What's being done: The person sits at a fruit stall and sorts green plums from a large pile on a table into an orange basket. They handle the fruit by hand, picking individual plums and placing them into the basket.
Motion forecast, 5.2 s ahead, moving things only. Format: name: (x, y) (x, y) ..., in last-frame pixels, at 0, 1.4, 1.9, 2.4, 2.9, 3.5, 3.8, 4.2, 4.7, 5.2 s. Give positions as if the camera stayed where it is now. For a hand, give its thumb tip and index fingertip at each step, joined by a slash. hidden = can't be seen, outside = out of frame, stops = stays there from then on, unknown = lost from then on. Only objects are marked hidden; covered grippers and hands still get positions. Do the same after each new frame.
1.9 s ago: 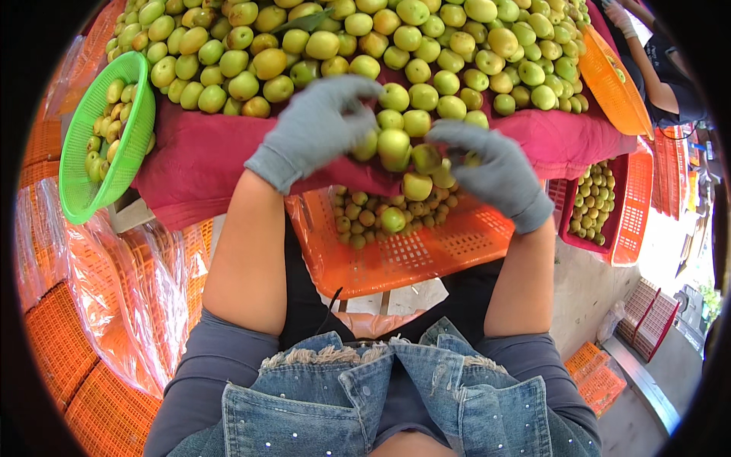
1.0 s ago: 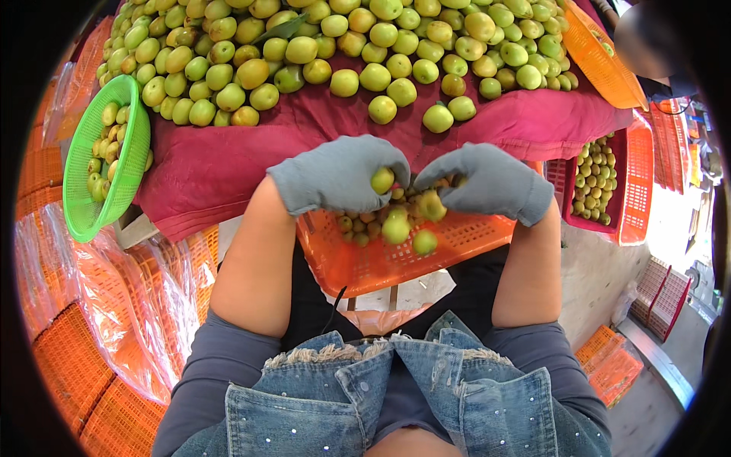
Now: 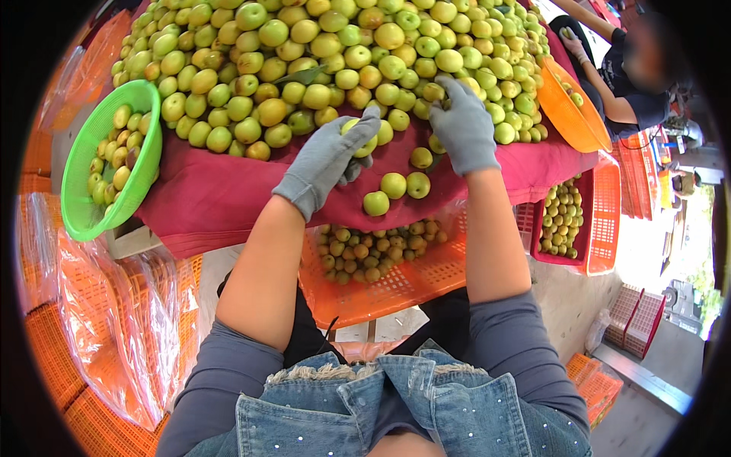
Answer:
large green plum: (359, 136) (344, 140) (400, 159) (397, 175) (402, 184) (443, 156) (470, 180) hidden hidden hidden
green plum: hidden (384, 161) (546, 252) (611, 260) hidden hidden hidden hidden hidden hidden
blemished yellow plum: hidden hidden (412, 189) (408, 203) (403, 213) (372, 206) (244, 113) hidden hidden hidden
bunch of green plums: hidden hidden hidden hidden hidden (392, 176) (392, 176) (392, 176) (388, 243) hidden
left hand: (377, 117)/(373, 140) (324, 112)/(366, 137) (389, 123)/(422, 163) (390, 137)/(422, 177) (394, 155)/(424, 179) (388, 196)/(401, 188) (214, 105)/(235, 91) (319, 129)/(316, 122) (387, 232)/(380, 212) (290, 118)/(263, 88)
right hand: (437, 108)/(440, 88) (397, 132)/(377, 158) (554, 228)/(547, 229) (607, 267)/(602, 253) (431, 201)/(434, 166) (466, 150)/(443, 144) (466, 153)/(456, 146) (459, 155)/(454, 139) (415, 228)/(393, 218) (468, 172)/(466, 171)

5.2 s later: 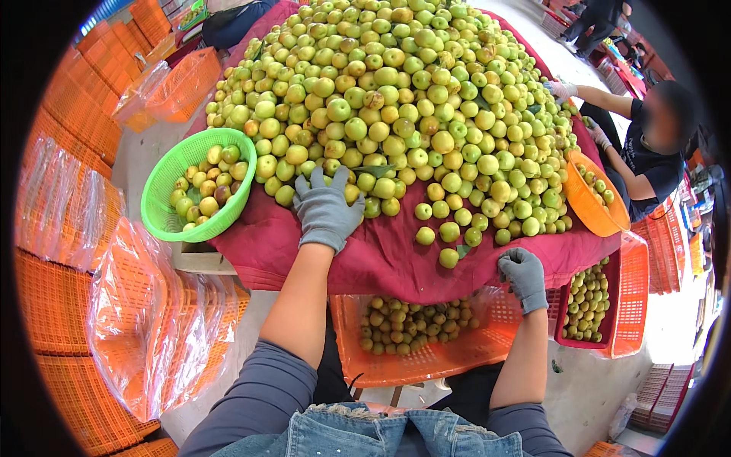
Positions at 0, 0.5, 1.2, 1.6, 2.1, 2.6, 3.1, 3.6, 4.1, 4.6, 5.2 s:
handful of green plums: hidden hidden hidden hidden hidden hidden hidden (465, 211) (457, 209) (512, 307) (523, 336)
left hand: (362, 200)/(343, 170) (432, 231)/(428, 204) (432, 229)/(423, 225) (568, 291)/(571, 273) (449, 152)/(445, 131) (473, 160)/(471, 155) (455, 170)/(457, 152) (456, 214)/(475, 205) (474, 183)/(477, 193) (526, 279)/(526, 270) (510, 216)/(504, 198)
right hand: (502, 261)/(500, 260) (491, 259)/(491, 253) (472, 315)/(465, 307) (475, 349)/(471, 338) (476, 352)/(467, 343) (475, 343)/(466, 332) (476, 344)/(464, 333) (477, 341)/(465, 328) (487, 306)/(483, 278) (534, 278)/(508, 265) (545, 314)/(517, 310)

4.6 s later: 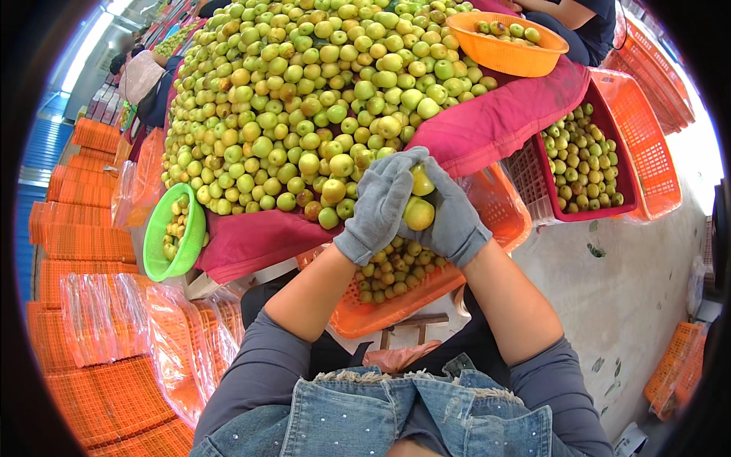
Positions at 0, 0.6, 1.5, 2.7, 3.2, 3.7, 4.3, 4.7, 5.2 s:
handful of green plums: (419, 199) (422, 225) (651, 195) hidden hidden hidden hidden hidden hidden
green plum: hidden hidden hidden hidden hidden hidden hidden (366, 176) (349, 227)
left hand: (399, 162)/(419, 154) (410, 113)/(398, 100) (379, 270)/(384, 269) (253, 172)/(262, 167) (261, 176)/(270, 172) (263, 169)/(272, 165) (260, 166)/(270, 161) (304, 187)/(293, 176) (336, 210)/(321, 186)
right hand: (428, 156)/(396, 159) (431, 188)/(398, 199) (640, 189)/(643, 189) (369, 121)/(380, 112) (411, 153)/(407, 138) (356, 143)/(361, 119) (328, 165)/(325, 152) (366, 202)/(360, 192) (370, 224)/(353, 201)

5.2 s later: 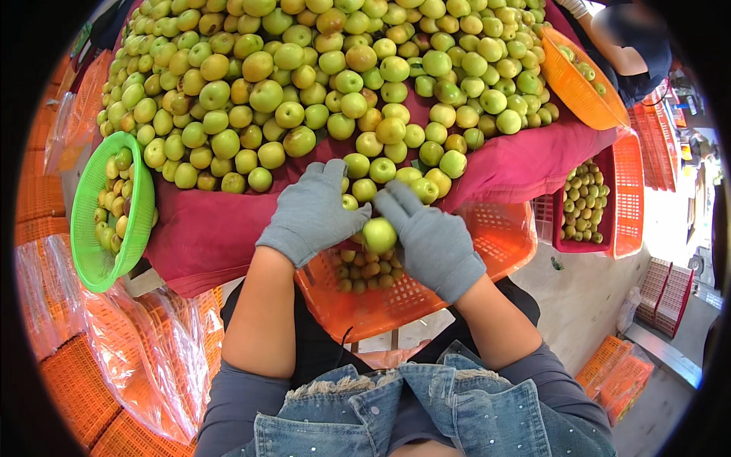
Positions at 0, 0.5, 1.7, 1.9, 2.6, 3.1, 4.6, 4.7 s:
bunch of green plums: hidden (412, 180) (389, 185) (404, 238) hidden hidden hidden hidden
green plum: hidden hidden hidden (371, 208) (329, 131) (328, 138) (369, 175) (371, 186)
pair of yellow-green plums: hidden hidden hidden hidden (382, 229) (452, 176) hidden hidden
left hand: (363, 209)/(338, 168) (316, 140)/(308, 138) (374, 178)/(376, 152) (380, 223)/(396, 202) (353, 128)/(347, 122) (351, 137)/(344, 130) (367, 180)/(383, 164) (370, 200)/(392, 179)
right hand: (406, 236)/(388, 202) (471, 165)/(464, 146) (422, 186)/(400, 172) (435, 212)/(419, 214) (391, 227)/(384, 208) (468, 165)/(409, 183) outside outside

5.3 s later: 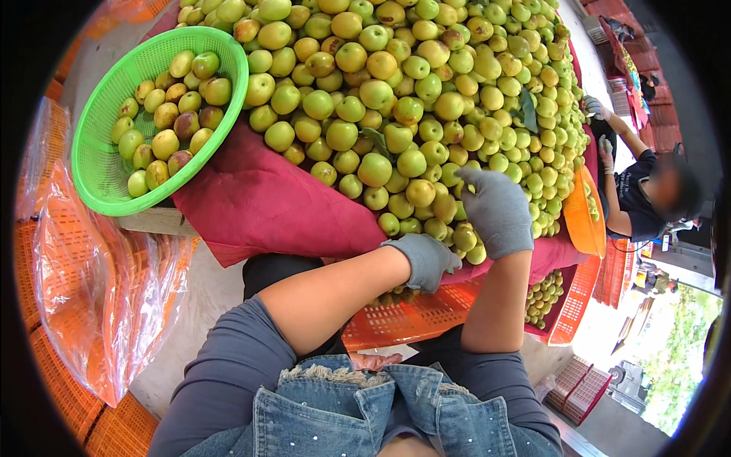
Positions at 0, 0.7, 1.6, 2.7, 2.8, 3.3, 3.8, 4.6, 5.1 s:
pair of green plums: hidden (395, 175) (451, 289) (457, 290) (454, 288) (497, 311) hidden hidden hidden
left hand: (427, 283)/(457, 268) (426, 286)/(431, 275) (463, 258)/(470, 282) (466, 254)/(476, 284) (465, 261)/(469, 284) (466, 302)/(461, 299) (456, 309)/(445, 305) (433, 318)/(419, 302) (405, 310)/(396, 294)
right hand: (459, 192)/(455, 164) (389, 190)/(399, 147) (526, 280)/(513, 274) (486, 289)/(479, 281) (483, 294)/(469, 280) (520, 307)/(507, 302) (571, 310)/(566, 304) (412, 209)/(414, 202) (390, 137)/(399, 131)

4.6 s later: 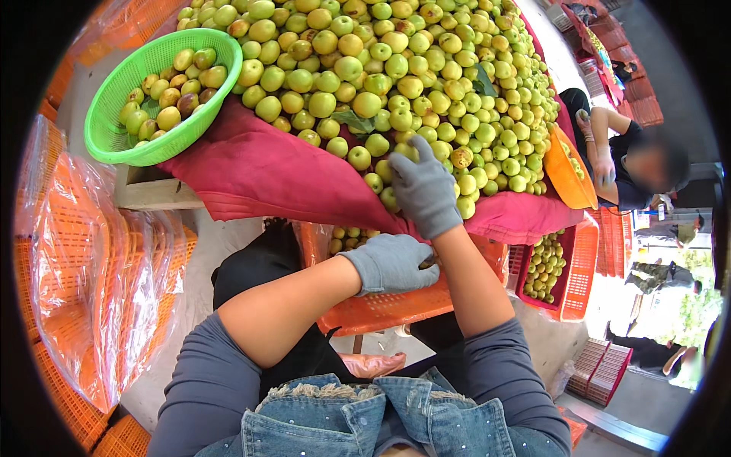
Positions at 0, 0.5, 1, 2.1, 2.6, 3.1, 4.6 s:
pair of yellow-green plums: hidden hidden hidden (408, 130) (513, 236) (522, 337) hidden
left hand: (434, 275)/(418, 266) (403, 268)/(393, 257) (409, 273)/(397, 264) (407, 265)/(393, 256) (405, 260)/(395, 248) (368, 148)/(369, 140) (392, 164)/(380, 150)
right hand: (396, 171)/(397, 164) (367, 108)/(375, 103) (407, 144)/(411, 145) (402, 143)/(405, 121) (541, 231)/(514, 209) (536, 337)/(533, 328) (469, 191)/(471, 186)

